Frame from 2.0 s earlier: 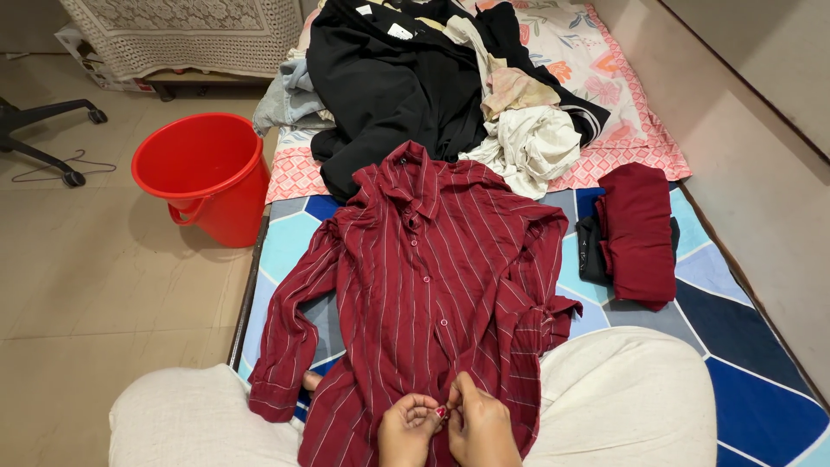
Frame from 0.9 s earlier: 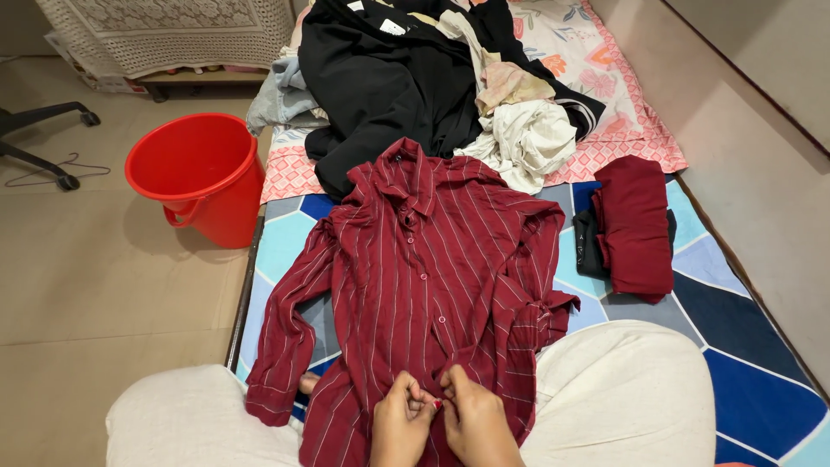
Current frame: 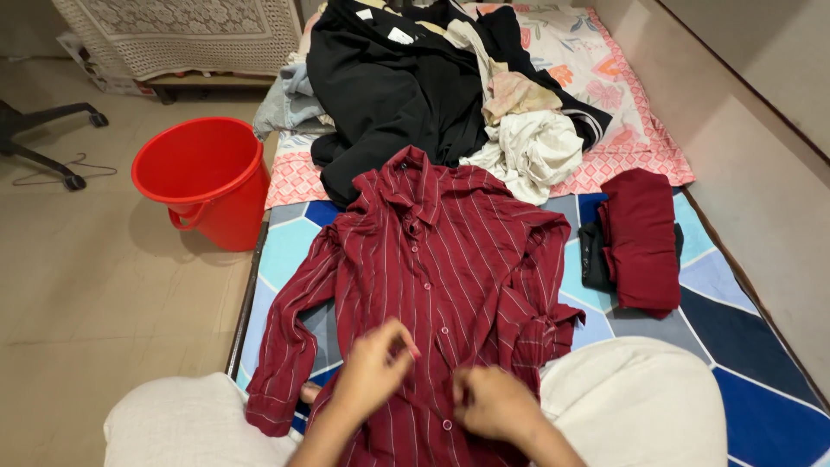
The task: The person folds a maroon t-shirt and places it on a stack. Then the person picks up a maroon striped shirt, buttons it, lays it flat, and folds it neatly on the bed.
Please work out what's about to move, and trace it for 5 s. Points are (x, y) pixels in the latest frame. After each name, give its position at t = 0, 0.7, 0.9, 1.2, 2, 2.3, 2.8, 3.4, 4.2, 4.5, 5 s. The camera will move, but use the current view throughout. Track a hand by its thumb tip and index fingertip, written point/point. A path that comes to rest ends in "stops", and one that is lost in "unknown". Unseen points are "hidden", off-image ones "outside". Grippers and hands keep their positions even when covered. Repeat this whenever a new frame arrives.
maroon striped shirt: (432, 315) (430, 305) (484, 276) (495, 264) (456, 174) (457, 181) (443, 242) (448, 243) (477, 205) (534, 22) outside
left hand: (408, 352)/(403, 343) (302, 285)/(296, 271) (291, 283)/(287, 266) (341, 310)/(337, 282) (268, 98)/(270, 88) (241, 116)/(214, 104) (394, 243)/(397, 216) (415, 250)/(407, 215) (396, 192)/(391, 178) outside outside
right hand: (461, 405)/(467, 392) (490, 311)/(486, 296) (597, 204)/(598, 201) (552, 217)/(559, 201) (610, 146)/(604, 130) (648, 129)/(643, 119) (548, 223)/(556, 229) (551, 241)/(559, 222) (622, 45)/(616, 46) outside outside

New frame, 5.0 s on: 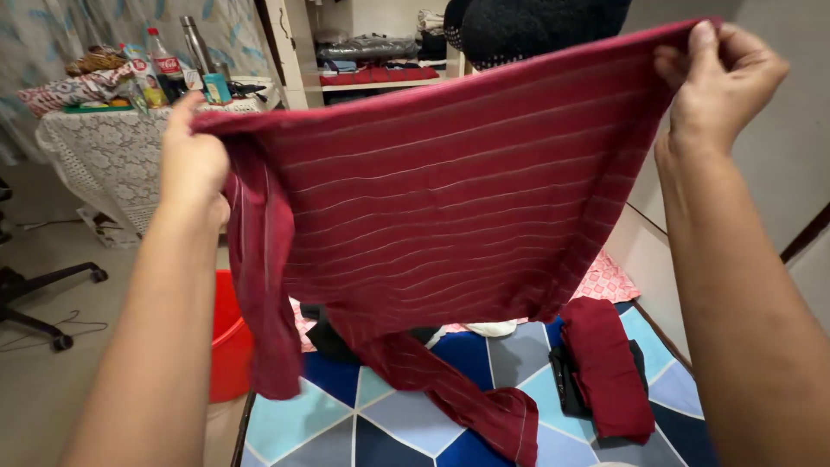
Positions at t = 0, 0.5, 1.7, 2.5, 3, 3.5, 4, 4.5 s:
maroon striped shirt: (434, 208) (450, 231) (434, 405) (409, 350) (432, 373) (391, 407) (407, 409) (419, 383)
left hand: (211, 144)/(194, 91) (154, 85)/(155, 54) (323, 459)/(328, 446) (383, 390)/(375, 382) (359, 393)/(363, 357) outside outside (298, 435)/(294, 429)
right hand: (709, 25)/(708, 34) (614, 77)/(682, 38) outside (473, 433)/(467, 402) outside/(729, 450) (643, 457)/(631, 421) (535, 395)/(560, 381) (552, 366)/(542, 368)

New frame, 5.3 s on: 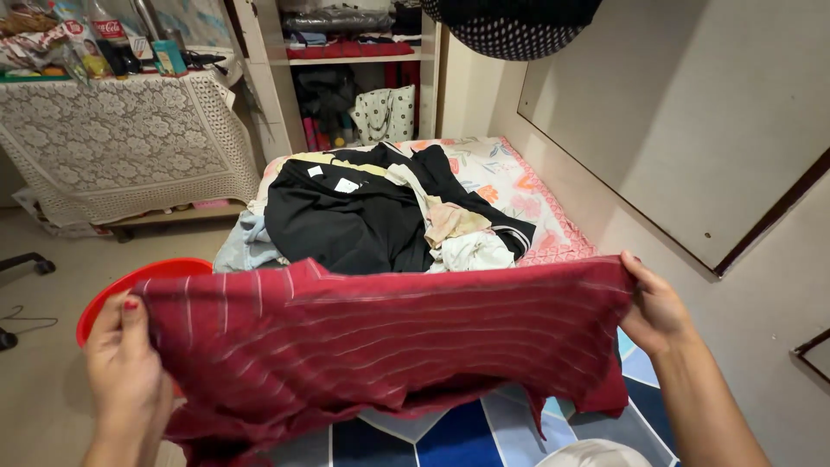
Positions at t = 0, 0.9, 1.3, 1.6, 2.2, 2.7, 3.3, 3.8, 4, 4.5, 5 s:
maroon striped shirt: (383, 348) (385, 229) (409, 260) (382, 158) (409, 242) (394, 399) (389, 395) stops
left hand: (125, 299)/(140, 298) (81, 62)/(109, 72) (197, 169)/(201, 147) outside (188, 297)/(195, 278) outside outside (380, 418)/(378, 383) (371, 441)/(365, 396) (356, 424)/(362, 387) (392, 450)/(395, 404)
right hand: (621, 257)/(600, 260) (752, 17)/(752, 27) (630, 90)/(633, 96) outside (672, 255)/(671, 261) (604, 457)/(606, 454) (560, 457)/(569, 446) (384, 444)/(403, 397) (371, 455)/(391, 400) (377, 452)/(377, 394) (397, 440)/(408, 387)

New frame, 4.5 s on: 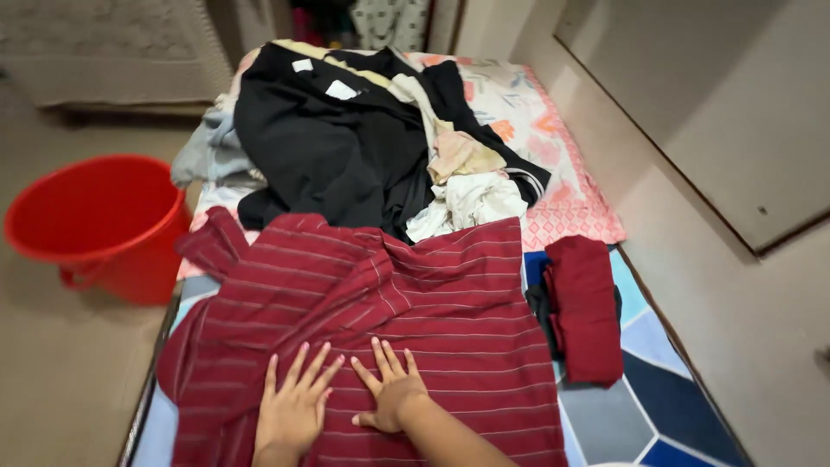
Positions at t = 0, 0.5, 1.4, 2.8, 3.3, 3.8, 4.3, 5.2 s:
maroon striped shirt: (370, 348) (370, 348) (370, 348) (378, 365) (373, 369) (371, 370) (376, 359) (381, 361)
left hand: (332, 387)/(341, 348) (371, 413)/(376, 366) (376, 422)/(378, 378) (212, 456)/(181, 462) outside/(195, 445) outside/(267, 463) (295, 399)/(311, 360) outside/(251, 454)
right hand: (354, 418)/(356, 354) (376, 405)/(391, 349) (390, 431)/(414, 381) outside/(506, 443) (548, 443)/(531, 427) (524, 465)/(530, 449) (386, 290)/(400, 292) (492, 400)/(509, 380)

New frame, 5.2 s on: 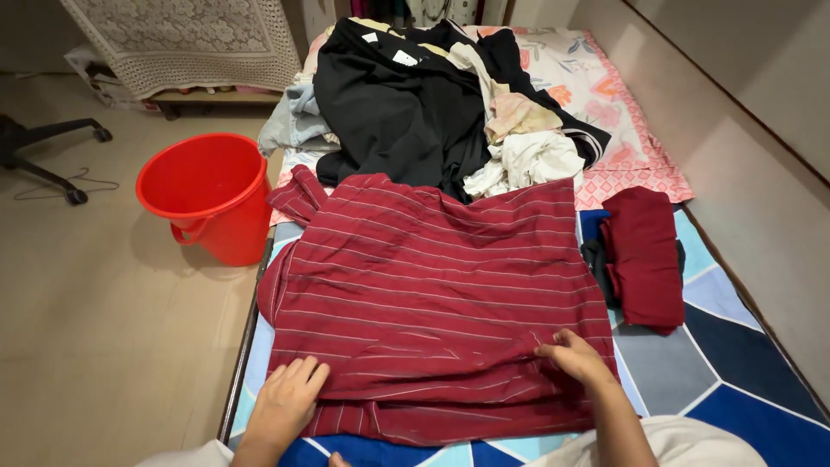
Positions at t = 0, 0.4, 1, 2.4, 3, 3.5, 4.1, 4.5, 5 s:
maroon striped shirt: (434, 305) (428, 305) (427, 304) (439, 306) (433, 299) (426, 278) (424, 282) (425, 275) (431, 275)
left hand: (309, 394)/(322, 367) (365, 394)/(359, 350) (422, 351)/(421, 334) (423, 387)/(419, 338) (345, 413)/(372, 371) (339, 340)/(343, 337) (330, 318)/(330, 323) (330, 297)/(319, 296) (322, 282)/(303, 282)
right hand: (539, 354)/(557, 339) (530, 345)/(553, 337) (536, 347)/(543, 338) (472, 373)/(491, 334) (558, 413)/(511, 377) (544, 336)/(534, 328) (573, 313)/(559, 304) (564, 304)/(563, 306) (566, 293)/(565, 295)

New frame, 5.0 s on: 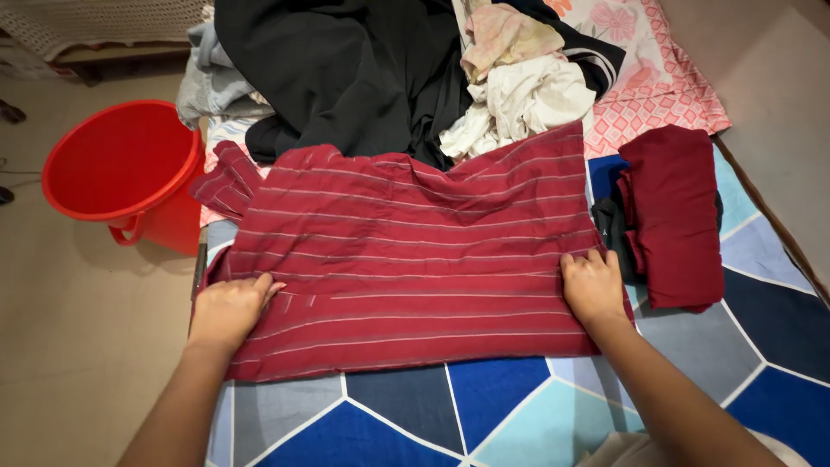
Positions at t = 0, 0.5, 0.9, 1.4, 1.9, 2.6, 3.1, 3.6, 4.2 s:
maroon striped shirt: (409, 262) (409, 262) (409, 262) (409, 262) (411, 262) (409, 337) (432, 322) (423, 310) (414, 308)
left hand: (279, 284)/(255, 288) (393, 354)/(381, 301) (357, 381)/(316, 304) (343, 378)/(302, 304) (284, 356)/(305, 303) (280, 434)/(284, 386) (276, 208)/(259, 207) (264, 205)/(278, 212) (269, 234)/(266, 202)
right hand: (573, 263)/(571, 264) (403, 337)/(405, 287) (476, 332)/(489, 280) (550, 302)/(570, 262) (509, 348)/(480, 301) (540, 433)/(492, 367) (561, 211)/(570, 192) (568, 188)/(567, 191) (547, 181)/(567, 161)

